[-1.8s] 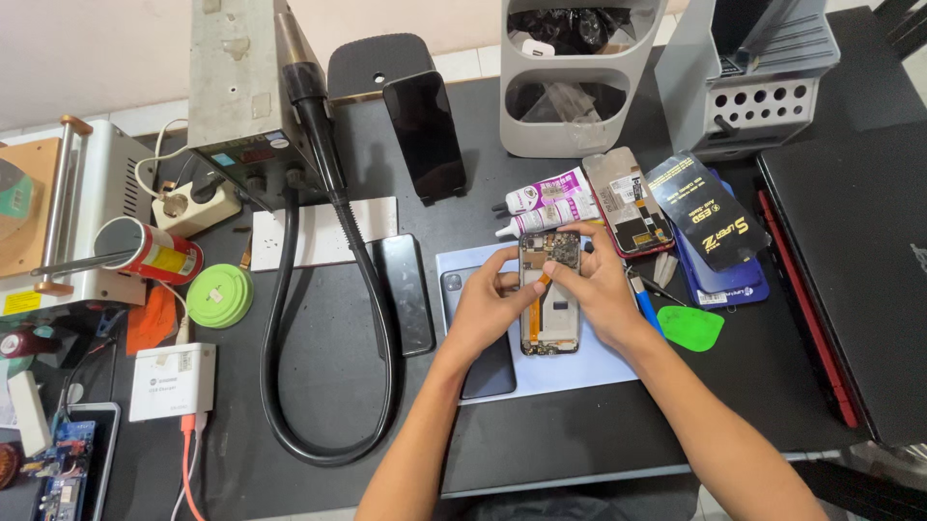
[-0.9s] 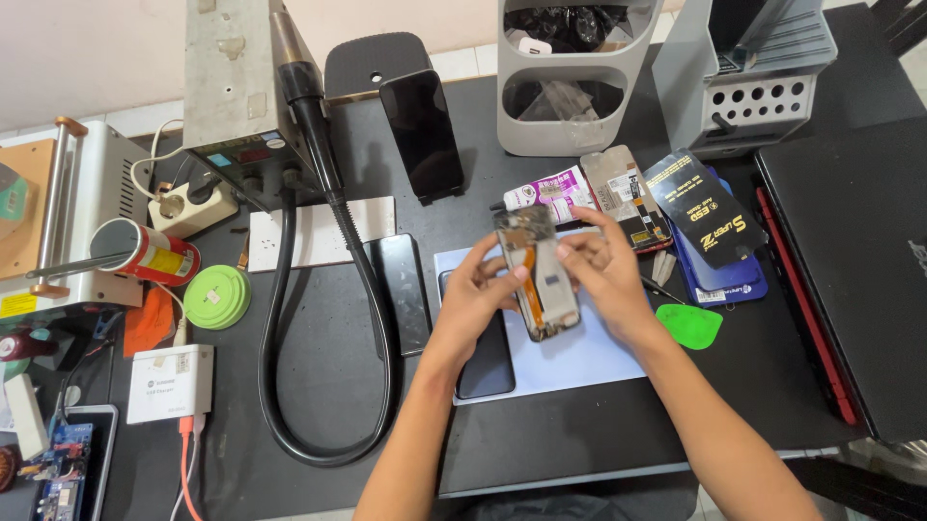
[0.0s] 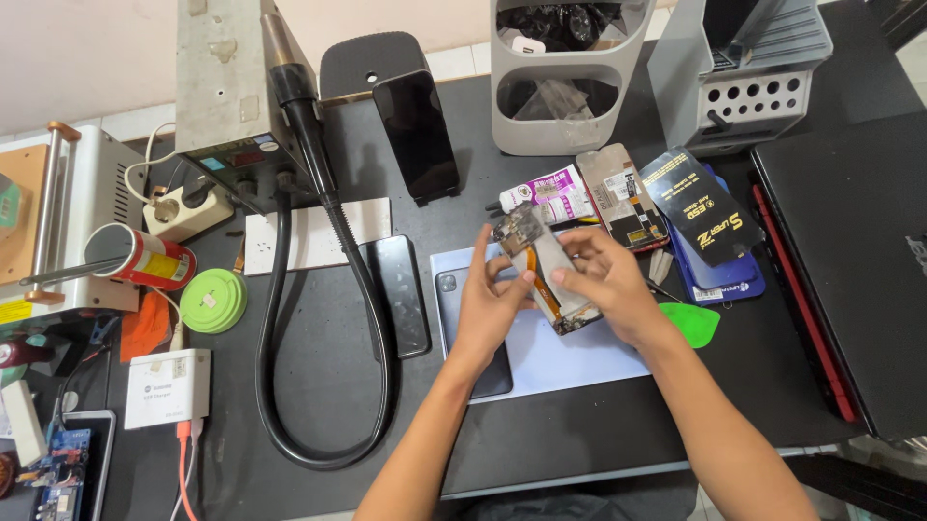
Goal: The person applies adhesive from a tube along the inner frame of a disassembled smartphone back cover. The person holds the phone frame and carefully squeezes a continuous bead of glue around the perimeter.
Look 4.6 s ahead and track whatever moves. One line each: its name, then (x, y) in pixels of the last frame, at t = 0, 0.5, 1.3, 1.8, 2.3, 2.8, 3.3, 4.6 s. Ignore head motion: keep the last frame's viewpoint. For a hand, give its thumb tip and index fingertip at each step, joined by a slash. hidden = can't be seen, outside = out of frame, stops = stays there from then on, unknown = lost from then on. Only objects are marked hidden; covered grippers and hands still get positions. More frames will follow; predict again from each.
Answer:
disassembled smartphone frame: (547, 269) (523, 289) (509, 292) (509, 292) (510, 291) (511, 292) (513, 294) (544, 324)
blue pen-shaped tool: (640, 300) (640, 300) (651, 323) (674, 309) (670, 295) (680, 290) stops
metal tweezers: (633, 323) (633, 323) (633, 323) (633, 323) (633, 323) (623, 301) (605, 284) (604, 268)
left hand: (530, 275)/(489, 227) (496, 249)/(497, 223) (474, 255)/(504, 218) (477, 256)/(507, 217) (478, 256)/(509, 217) (479, 254)/(512, 218) (481, 252)/(513, 217) (517, 284)/(555, 257)
right hand: (555, 276)/(556, 241) (536, 305)/(530, 278) (626, 300)/(654, 295) (658, 285)/(679, 283) (643, 284)/(657, 276) (618, 301)/(632, 297) (595, 270)/(599, 275) (585, 258)/(589, 258)

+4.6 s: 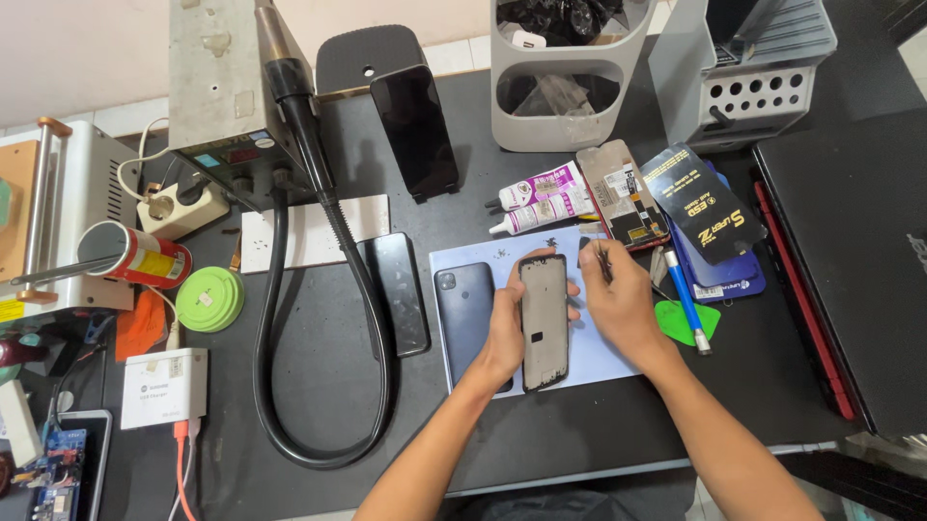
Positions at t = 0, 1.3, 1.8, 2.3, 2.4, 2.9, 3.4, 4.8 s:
disassembled smartphone frame: (543, 321) (464, 282) (478, 286) (496, 288) (503, 290) (532, 298) (541, 309) (541, 309)
purple and white glue tube with white nozzle: (547, 213) (547, 213) (537, 214) (551, 198) (556, 210) (580, 235) (578, 245) (570, 227)
small white glue cap: (497, 229) (497, 229) (501, 226) (517, 180) (529, 175) (522, 214) (514, 259) (504, 256)
metal tweezers: (604, 265) (611, 296) stops
left hand: (516, 281)/(554, 254) (417, 252)/(452, 213) (436, 244)/(477, 213) (467, 245)/(485, 217) (475, 244)/(489, 214) (521, 271)/(492, 224) (525, 259)/(524, 252) (513, 257)/(517, 252)
right hand: (584, 255)/(588, 254) (605, 304)/(613, 285) (553, 223)/(544, 193) (553, 219)/(559, 183) (561, 234)/(561, 202) (588, 249)/(576, 226) (583, 237)/(573, 240) (595, 227)/(563, 213)

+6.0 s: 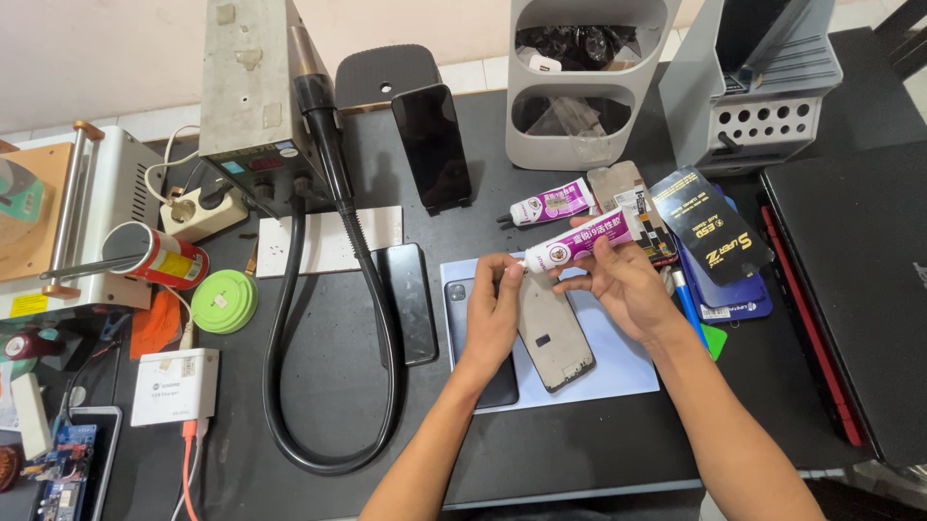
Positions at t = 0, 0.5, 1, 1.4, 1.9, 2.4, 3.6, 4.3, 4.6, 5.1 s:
disassembled smartphone frame: (553, 329) (545, 317) (539, 294) (566, 252) (579, 239) (557, 286) (559, 307) (544, 291) (547, 303) (561, 329)
purple and white glue tube with white nozzle: (579, 243) (632, 231) (591, 262) (626, 234) (644, 227) (619, 245) (685, 233) (636, 225) (638, 227) (622, 245)
small white glue cap: (516, 265) (502, 258) (454, 260) (476, 246) stops
left hand: (518, 265)/(520, 264) (499, 257)/(502, 255) (466, 247)/(475, 245) (476, 243)/(473, 237) (516, 296)/(483, 266) (485, 269)/(501, 241) (514, 293)/(564, 269) (505, 260)/(566, 264) (515, 269)/(572, 272) (547, 291)/(583, 296)
right hand: (603, 237)/(569, 222) (669, 204)/(628, 215) (555, 288)/(560, 267) (587, 250)/(593, 233) (602, 241)/(610, 222) (586, 269)/(581, 255) (685, 201)/(662, 221) (651, 221)/(620, 208) (632, 227)/(622, 197) (573, 266)/(604, 221)

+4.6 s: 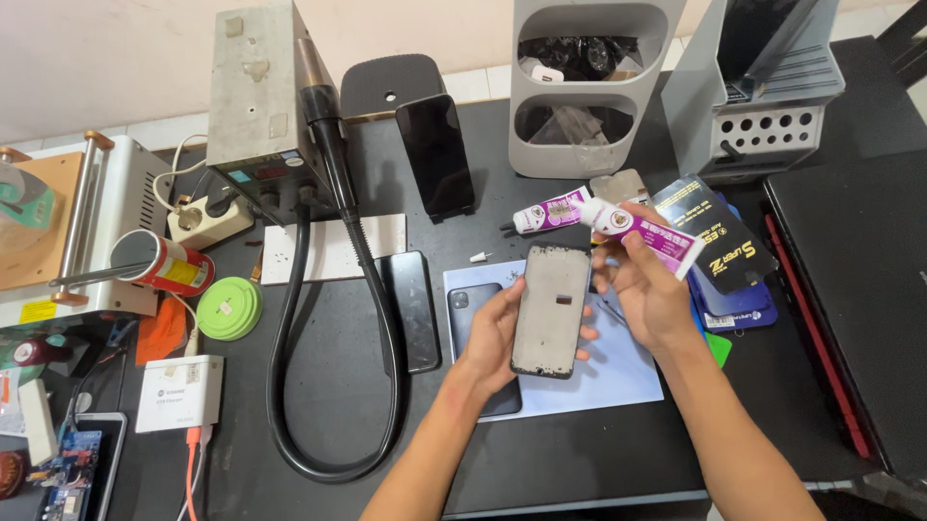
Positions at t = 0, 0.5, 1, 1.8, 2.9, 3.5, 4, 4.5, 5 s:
disassembled smartphone frame: (550, 311) (564, 338) (563, 337) stops
purple and white glue tube with white nozzle: (642, 234) (626, 253) (638, 249) (636, 249) (644, 252) (629, 258) (616, 261) (618, 264) (612, 271)
left hand: (518, 276)/(576, 280) (551, 299)/(587, 303) (546, 298)/(584, 301) (546, 294)/(589, 309) (550, 303)/(576, 297) (551, 301)/(580, 301) (550, 304)/(576, 297) (550, 299)/(579, 296) (555, 306)/(576, 304)
right hand: (636, 235)/(626, 204) (576, 273)/(607, 229) (596, 254)/(627, 222) (601, 253)/(631, 223) (594, 263)/(639, 223) (594, 261)/(622, 237) (575, 276)/(603, 235) (585, 263)/(611, 236) (577, 277)/(602, 242)

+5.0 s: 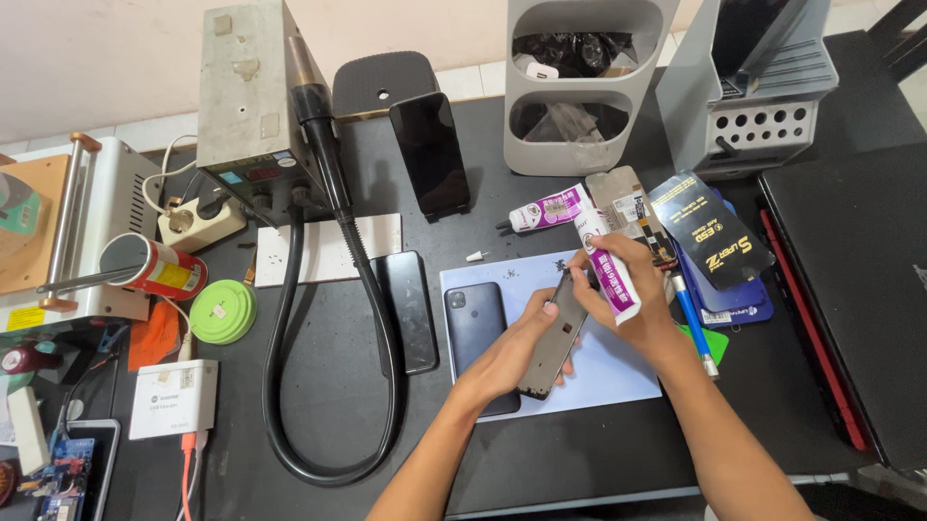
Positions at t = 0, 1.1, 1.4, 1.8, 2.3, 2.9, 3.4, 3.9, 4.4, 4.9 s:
disassembled smartphone frame: (553, 331) (556, 331) (555, 316) (552, 319) (554, 320) (528, 310) (531, 313) (547, 325) stops
purple and white glue tube with white nozzle: (608, 268) (618, 264) (681, 233) (649, 230) (638, 237) (612, 245) (610, 272) (605, 284) (593, 287) (591, 286)
left hand: (551, 304)/(572, 301) (545, 299)/(571, 291) (532, 293)/(561, 264) (528, 316)/(559, 258) (560, 340)/(554, 261) (493, 300)/(528, 244) (491, 275)/(548, 266) (505, 290)/(551, 275) (509, 280)/(563, 286) (513, 279)/(567, 287)
right hand: (573, 274)/(598, 239) (575, 267)/(608, 239) (688, 227)/(669, 198) (701, 205)/(634, 217) (675, 216)/(623, 230) (647, 233)/(599, 228) (627, 275)/(593, 247) (613, 284)/(589, 261) (599, 286)/(577, 264) (600, 283)/(576, 263)

